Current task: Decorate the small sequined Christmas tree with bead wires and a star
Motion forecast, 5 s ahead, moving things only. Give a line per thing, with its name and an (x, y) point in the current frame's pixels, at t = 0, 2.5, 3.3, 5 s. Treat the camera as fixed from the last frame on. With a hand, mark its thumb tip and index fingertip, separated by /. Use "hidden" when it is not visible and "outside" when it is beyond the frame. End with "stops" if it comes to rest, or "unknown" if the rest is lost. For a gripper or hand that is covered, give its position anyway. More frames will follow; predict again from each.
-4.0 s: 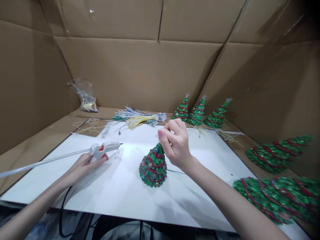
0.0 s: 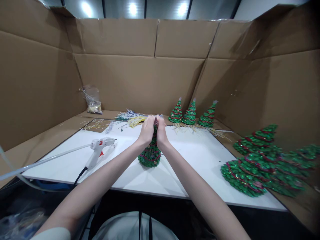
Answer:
left hand: (154, 117)/(164, 125) (149, 116)/(157, 121) (152, 118)/(159, 124) (148, 117)/(154, 119)
right hand: (157, 116)/(154, 121) (159, 114)/(148, 120) (158, 116)/(148, 119) (158, 116)/(149, 124)

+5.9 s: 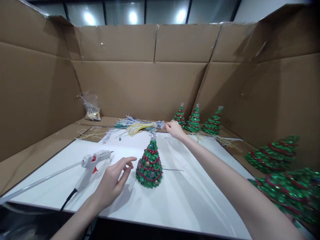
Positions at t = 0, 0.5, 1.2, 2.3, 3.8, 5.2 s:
thin green wire: hidden hidden hidden hidden (186, 134) (171, 134)
left hand: (129, 169)/(136, 161) (133, 166)/(140, 159) (137, 160)/(143, 154) (136, 162)/(143, 155) (136, 173)/(143, 165) (129, 172)/(135, 164)
right hand: (165, 124)/(165, 130) (163, 127)/(162, 127) (153, 129)/(157, 131) (158, 128)/(159, 131) (204, 132)/(205, 133) (180, 129)/(182, 132)

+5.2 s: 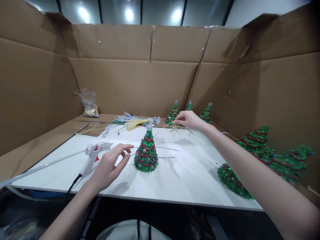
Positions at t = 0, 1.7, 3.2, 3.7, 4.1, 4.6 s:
small sequined Christmas tree: (146, 153) (146, 153) (146, 153) (146, 153) (146, 153) (159, 149)
small silver star topper: (150, 126) (150, 126) (150, 126) (150, 126) (150, 126) (156, 117)
thin green wire: (165, 127) hidden (159, 154) (158, 149) (123, 163) (116, 169)
left hand: (129, 155)/(134, 149) (106, 147)/(109, 139) (153, 154)/(155, 157) (152, 154)/(153, 155) (135, 141)/(136, 142) (126, 142)/(128, 141)

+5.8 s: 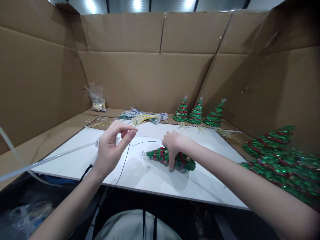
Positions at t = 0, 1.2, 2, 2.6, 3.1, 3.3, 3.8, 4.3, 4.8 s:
thin green wire: (125, 161) (154, 140) (155, 145) (156, 147) (162, 144) (163, 142) (164, 145) stops
left hand: (134, 132)/(135, 133) (130, 147)/(129, 146) (127, 151)/(128, 143) (132, 158)/(135, 153) (156, 145)/(157, 147) (152, 143)/(152, 146) (158, 145)/(159, 148) (163, 146)/(165, 148) (162, 146)/(163, 148)
right hand: (171, 170)/(170, 151) (178, 139)/(187, 149) (186, 142)/(195, 151) (181, 144)/(188, 151) (165, 144)/(172, 151) (174, 143)/(179, 150) (170, 148)/(172, 152) (165, 149)/(167, 152) (164, 147)/(166, 152)

